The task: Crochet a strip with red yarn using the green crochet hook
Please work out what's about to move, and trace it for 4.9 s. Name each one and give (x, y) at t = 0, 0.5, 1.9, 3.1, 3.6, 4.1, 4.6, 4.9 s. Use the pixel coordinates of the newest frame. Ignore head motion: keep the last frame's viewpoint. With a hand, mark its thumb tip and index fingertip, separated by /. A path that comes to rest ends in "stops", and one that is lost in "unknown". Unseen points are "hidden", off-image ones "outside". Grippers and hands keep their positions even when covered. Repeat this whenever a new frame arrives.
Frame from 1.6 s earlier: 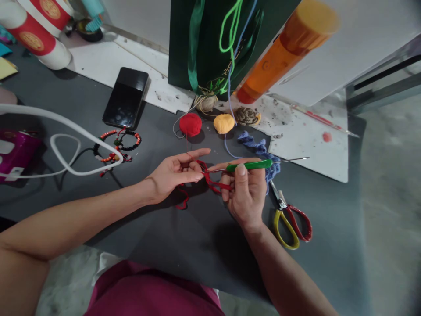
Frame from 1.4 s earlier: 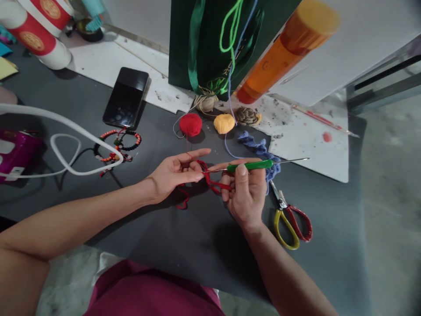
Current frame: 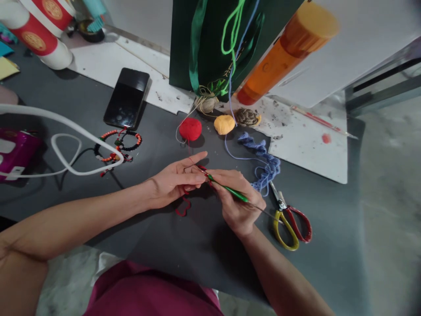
green crochet hook: (232, 191) (253, 170) (233, 185) (242, 168) (246, 163) (249, 163) (252, 189) (248, 187)
left hand: (209, 178)/(210, 154) (207, 177)/(213, 156) (209, 176)/(208, 152) (210, 180)/(211, 150) (209, 175)/(210, 149) (208, 173)/(209, 146) (207, 173)/(206, 147) (208, 174)/(205, 147)
right hand: (211, 184)/(210, 179) (241, 168)/(234, 168) (213, 180)/(214, 177) (234, 166)/(226, 169) (241, 161)/(231, 165) (241, 161)/(233, 166) (229, 183)/(222, 179) (226, 182)/(221, 176)

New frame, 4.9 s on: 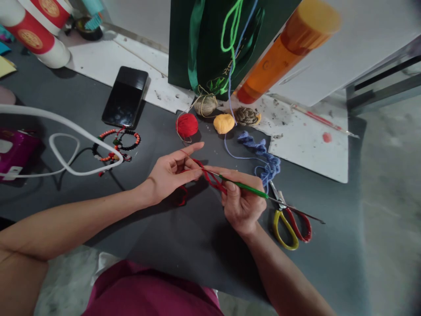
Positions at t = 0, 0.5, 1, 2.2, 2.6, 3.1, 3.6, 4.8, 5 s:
green crochet hook: (247, 187) (237, 186) (253, 179) (248, 178) (233, 188) (236, 190) (232, 189) (239, 167) (237, 170)
right hand: (225, 182)/(220, 176) (213, 179)/(214, 176) (232, 175)/(230, 172) (225, 175)/(223, 171) (212, 181)/(209, 177) (214, 184)/(216, 181) (211, 183)/(211, 180) (229, 165)/(225, 170) (224, 168)/(219, 170)

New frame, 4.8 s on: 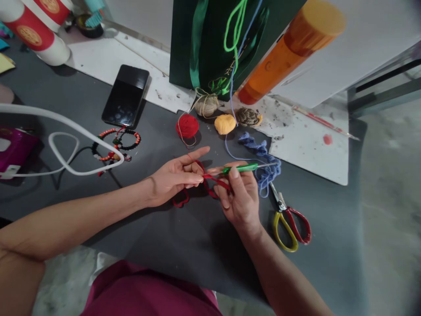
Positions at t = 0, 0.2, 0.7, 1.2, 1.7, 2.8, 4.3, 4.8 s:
green crochet hook: (241, 169) (238, 172) (237, 174) (238, 169) (238, 172) (247, 167) (254, 176) (228, 201)
red yarn crochet strip: (206, 180) (207, 180) (207, 180) (207, 179) (207, 179) (208, 178) (208, 178) (202, 172)
left hand: (206, 180)/(212, 151) (208, 180)/(211, 151) (207, 180)/(206, 147) (207, 183)/(206, 142) (207, 180)/(204, 142) (207, 182)/(205, 140) (207, 179)/(198, 138) (208, 179)/(203, 148)
right hand: (231, 167)/(226, 171) (225, 169)/(220, 171) (222, 171)/(219, 173) (226, 167)/(222, 169) (225, 169)/(222, 171) (237, 164)/(231, 168) (236, 174)/(232, 175) (209, 190)/(208, 185)

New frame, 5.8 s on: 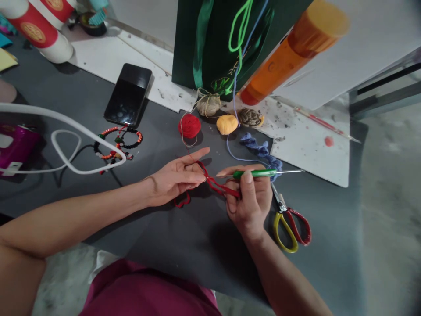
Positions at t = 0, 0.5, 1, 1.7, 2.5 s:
green crochet hook: (256, 174) (241, 182) (240, 181) (229, 189) (253, 176)
left hand: (207, 180)/(211, 151) (211, 178)/(209, 145) (209, 180)/(207, 143) (208, 180)/(211, 152) (208, 185)/(216, 159)
right hand: (243, 171)/(238, 176) (222, 179)/(221, 178) (221, 179)/(218, 177) (210, 183)/(209, 180) (239, 175)/(233, 173)

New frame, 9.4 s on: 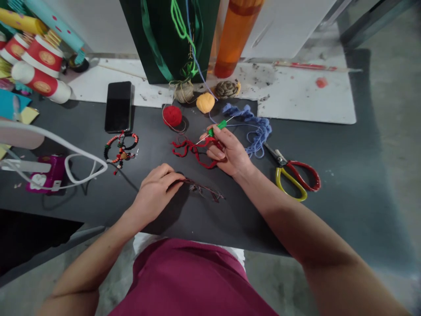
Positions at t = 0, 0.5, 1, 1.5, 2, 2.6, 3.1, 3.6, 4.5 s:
green crochet hook: (216, 129) (217, 128) (229, 126) (220, 133) (224, 134) (218, 139) (219, 137) (222, 136) (226, 137)
red yarn crochet strip: (193, 148) (193, 149) (204, 149) (202, 154) (208, 153) (209, 161) (195, 159) (194, 153) (206, 153)
thin-framed eyeglasses: (201, 188) (213, 200) (209, 198) stops
left hand: (180, 181)/(185, 180) (192, 175)/(192, 180) (207, 136)/(212, 125) (208, 152)/(197, 161) (206, 150)/(198, 153) (195, 157)/(195, 162) (173, 120)/(177, 129) (108, 112)/(166, 151) (205, 151)/(199, 122)
right hand: (208, 122)/(208, 132) (212, 125)/(208, 132) (224, 123)/(218, 130) (216, 132)/(210, 139) (218, 131)/(214, 140) (215, 137)/(209, 149) (215, 136)/(209, 147) (219, 131)/(213, 142) (216, 133)/(216, 140)

